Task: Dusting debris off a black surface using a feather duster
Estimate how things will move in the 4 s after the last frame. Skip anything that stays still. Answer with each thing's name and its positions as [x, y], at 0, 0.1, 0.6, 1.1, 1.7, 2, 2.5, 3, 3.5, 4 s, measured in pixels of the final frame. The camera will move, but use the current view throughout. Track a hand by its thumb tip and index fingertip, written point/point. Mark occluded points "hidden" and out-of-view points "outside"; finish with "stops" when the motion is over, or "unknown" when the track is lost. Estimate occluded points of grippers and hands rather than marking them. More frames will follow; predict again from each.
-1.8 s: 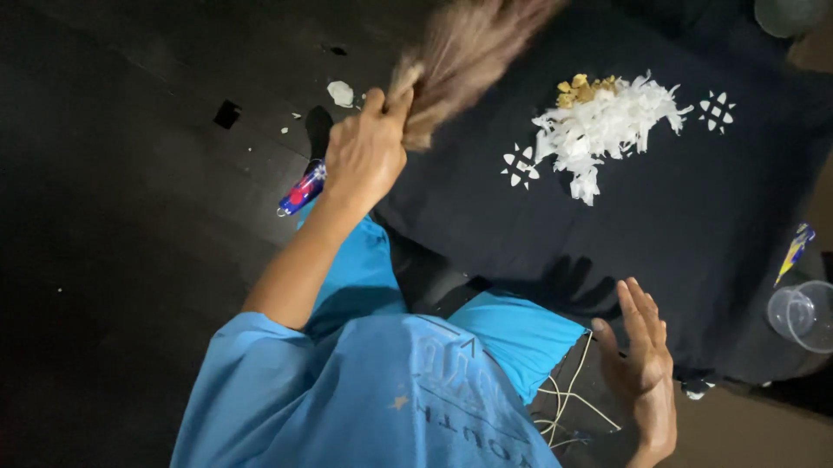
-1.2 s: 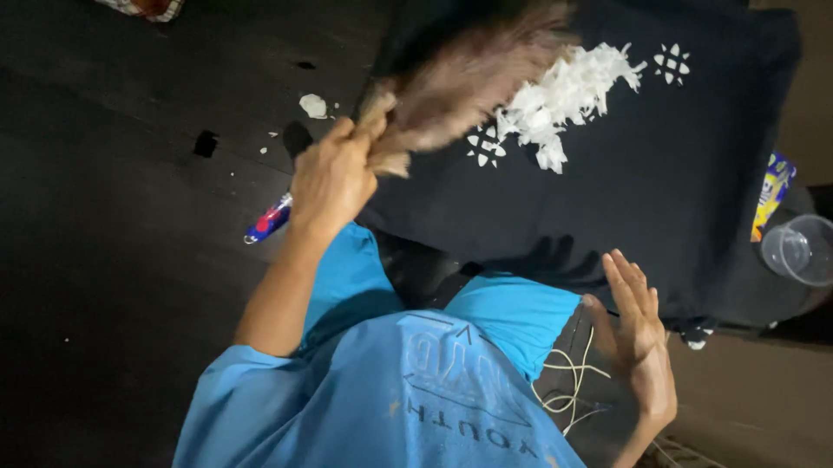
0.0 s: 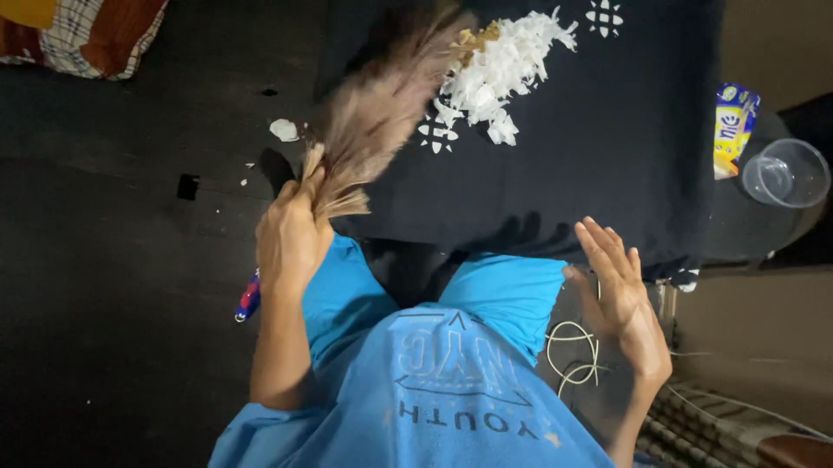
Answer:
brown feather duster: [357, 140] [367, 128] [396, 126] [391, 121] [370, 95] [439, 127] [411, 107] [364, 85] [383, 87] [399, 89]
pile of white paper scraps: [501, 68] [501, 68] [525, 56] [517, 52] [517, 36] [473, 20] [524, 43] [519, 36] [523, 43] [527, 50]
pile of yellow crumbs: [474, 42] [474, 42] [480, 48] [487, 55] [479, 54] [468, 49] [469, 53] [470, 57] [475, 58] hidden
left hand: [322, 199]/[322, 170] [335, 202]/[338, 170] [349, 188]/[355, 153] [347, 181]/[352, 149] [336, 161]/[339, 128] [373, 180]/[388, 144] [359, 173]/[373, 133] [328, 155]/[334, 117] [340, 154]/[349, 113] [346, 154]/[362, 107]
right hand: [568, 276]/[577, 229] [566, 275]/[579, 228] [577, 276]/[592, 228] [572, 276]/[584, 228] [571, 277]/[585, 229] [572, 277]/[583, 228] [569, 276]/[582, 229] [578, 274]/[598, 226] [583, 274]/[603, 226] [576, 272]/[596, 223]

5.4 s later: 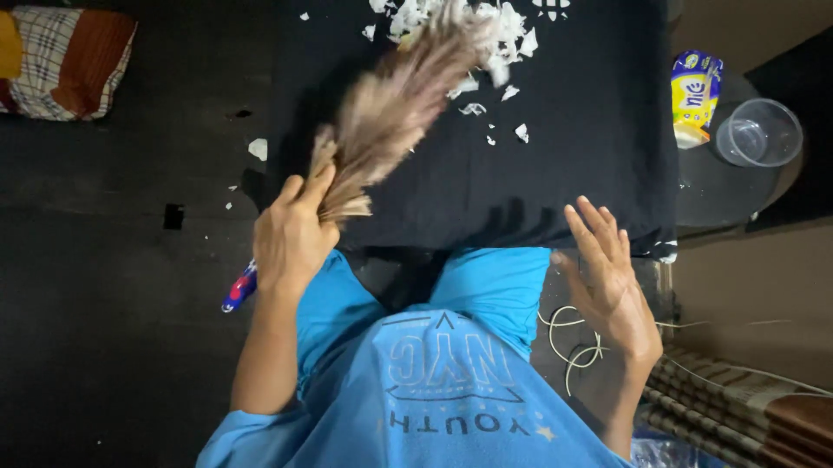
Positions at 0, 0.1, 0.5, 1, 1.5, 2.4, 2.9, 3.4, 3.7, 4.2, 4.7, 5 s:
brown feather duster: [372, 137] [384, 137] [329, 101] [371, 118] [337, 60] [339, 65] [372, 108] [367, 117] [365, 103] [358, 121] [304, 64] [285, 55]
pile of white paper scraps: [484, 26] [453, 19] [487, 28] [470, 13] [483, 13] [486, 34] [501, 29] [492, 31] [493, 30] [502, 30] [486, 29] [469, 29]
pile of yellow crumbs: hidden hidden [435, 51] [436, 52] [437, 52] [457, 22] hidden hidden hidden hidden [430, 59] [430, 59]
left hand: [322, 212]/[336, 168] [328, 219]/[345, 176] [298, 183]/[297, 140] [314, 182]/[328, 139] [292, 129]/[299, 81] [291, 135]/[302, 86] [306, 169]/[319, 132] [314, 178]/[324, 147] [306, 174]/[319, 134] [297, 180]/[308, 147] [252, 122]/[253, 95] [259, 97]/[254, 70]
right hand: [554, 260]/[565, 209] [555, 259]/[567, 210] [554, 259]/[567, 209] [551, 254]/[560, 204] [542, 236]/[548, 188] [538, 234]/[544, 186] [536, 245]/[543, 195] [544, 256]/[553, 205] [554, 259]/[564, 208] stops

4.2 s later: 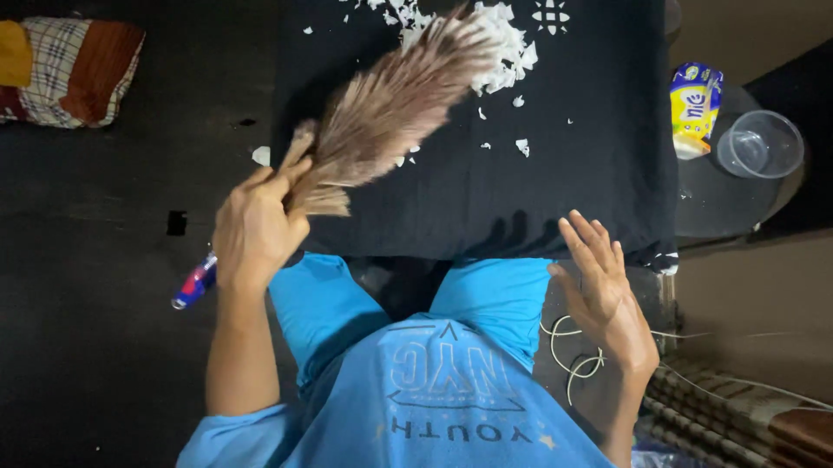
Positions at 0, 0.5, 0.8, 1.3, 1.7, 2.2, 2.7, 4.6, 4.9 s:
brown feather duster: [359, 137] [306, 82] [288, 72] [326, 75] [355, 112] [345, 106] [387, 115] [439, 177] [345, 130]
pile of white paper scraps: [500, 49] [484, 48] [468, 47] [479, 48] [490, 52] [479, 51] [494, 49] [451, 59] [474, 55]
left hand: [298, 195]/[309, 162] [255, 138]/[256, 111] [262, 114]/[257, 88] [281, 140]/[292, 100] [291, 165]/[313, 131] [302, 183]/[310, 140] [368, 197]/[367, 183] [390, 242]/[407, 208] [329, 186]/[330, 184]
right hand: [551, 271]/[560, 223] [551, 273]/[560, 224] [552, 273]/[559, 223] [550, 271]/[561, 222] [552, 274]/[561, 224] [555, 272]/[565, 223] [553, 275]/[561, 223] outside [541, 201]/[571, 139]

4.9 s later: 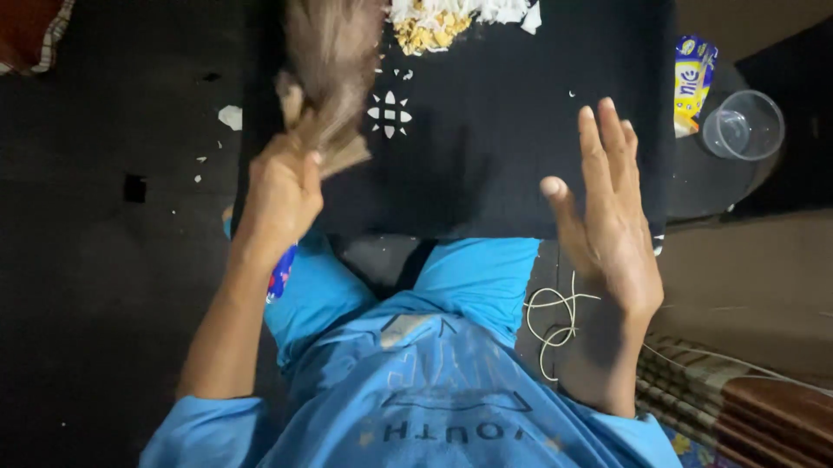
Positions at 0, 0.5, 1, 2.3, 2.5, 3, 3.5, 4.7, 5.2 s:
brown feather duster: [328, 91] [356, 76] [363, 54] [306, 64] [356, 85] [351, 94] [324, 71] [391, 95] [394, 90]
pile of white paper scraps: [476, 9] [500, 8] [506, 13] [468, 0] [492, 9] [483, 10] [473, 8] outside [520, 4]
pile of yellow crumbs: [427, 31] [427, 31] [427, 31] [427, 31] [427, 31] [427, 31] [427, 31] [394, 15] hidden
left hand: [310, 155]/[312, 153] [284, 147]/[306, 95] [284, 116]/[316, 66] [266, 138]/[271, 101] [301, 157]/[310, 123] [296, 172]/[306, 128] [283, 159]/[289, 110] [319, 169]/[340, 119] [335, 176]/[353, 121]
right hand: [550, 181]/[586, 113] [557, 179]/[596, 128] [552, 180]/[586, 133] [535, 202]/[567, 157] [532, 207]/[565, 159] [532, 217]/[564, 168] [541, 228]/[574, 181] [533, 233]/[565, 178] [531, 237]/[562, 184]

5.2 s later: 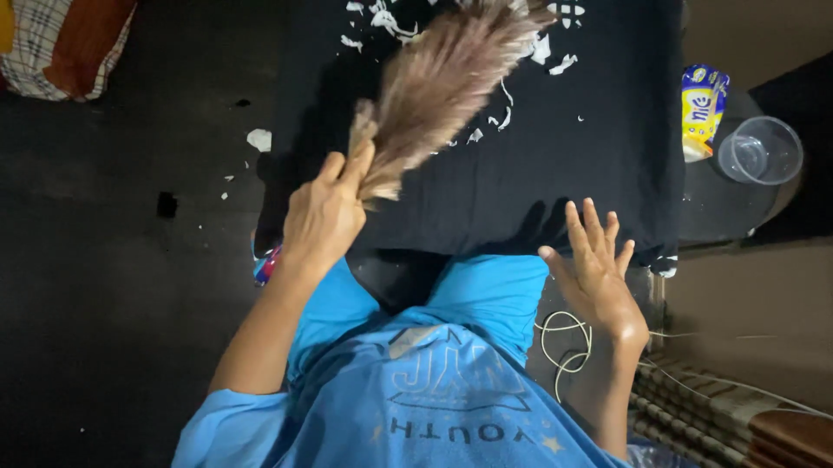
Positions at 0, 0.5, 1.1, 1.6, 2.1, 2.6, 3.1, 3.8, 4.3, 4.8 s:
brown feather duster: [410, 114] [381, 106] [377, 100] [349, 93] [369, 129] [373, 138] [339, 76] [318, 32] [349, 77] [386, 121]
pile of white paper scraps: [527, 39] [506, 34] [507, 40] [496, 31] [493, 32] [495, 30] [483, 30] [489, 68] [487, 50] [507, 55]
pile of yellow crumbs: hidden hidden [472, 69] [443, 66] [429, 53] [415, 40] [444, 63] [434, 44] [434, 37] [433, 29]
left hand: [353, 192]/[371, 142] [328, 182]/[338, 128] [327, 174]/[340, 122] [309, 176]/[317, 129] [312, 205]/[321, 159] [319, 207]/[332, 167] [295, 126]/[301, 95] [259, 79]/[284, 39] [291, 141]/[313, 102] [313, 172]/[339, 140]
right hand: [539, 255]/[570, 204] [538, 254]/[568, 205] [535, 255]/[564, 205] [547, 256]/[578, 203] [541, 258]/[571, 204] [533, 255]/[562, 201] [542, 254]/[564, 201] [542, 239]/[566, 193] [529, 237]/[556, 189] [524, 241]/[549, 191]

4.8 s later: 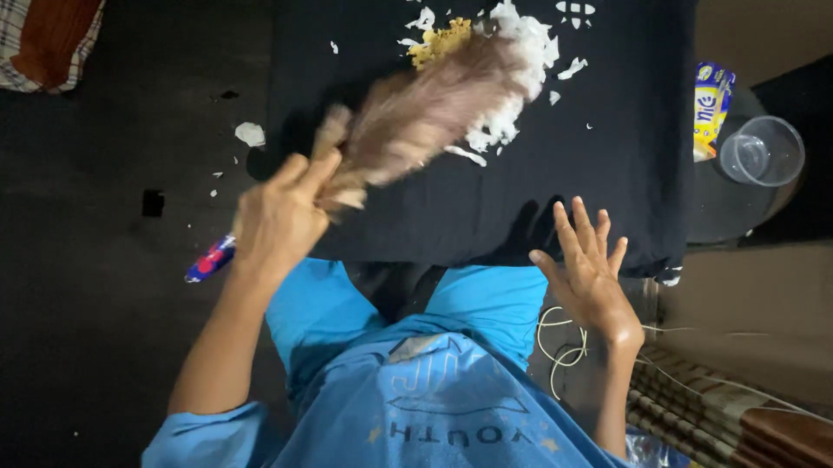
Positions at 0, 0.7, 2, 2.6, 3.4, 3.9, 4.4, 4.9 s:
brown feather duster: [388, 137] [363, 105] [396, 138] [329, 102] [391, 140] [320, 113] [308, 71] [339, 103]
pile of white paper scraps: [518, 68] [505, 78] [530, 61] [501, 67] [513, 67] [498, 56] [490, 58] [498, 60]
pile of yellow crumbs: [440, 42] [466, 61] [441, 52] [463, 71] [433, 47] [454, 66] [427, 70] [440, 78]
left hand: [311, 191]/[339, 158] [303, 171]/[323, 135] [320, 205]/[346, 157] [279, 184]/[289, 137] [319, 208]/[338, 167] [275, 192]/[283, 148] [259, 146]/[271, 103] [284, 185]/[298, 137]
right hand: [532, 259]/[557, 206] [539, 271]/[565, 217] stops

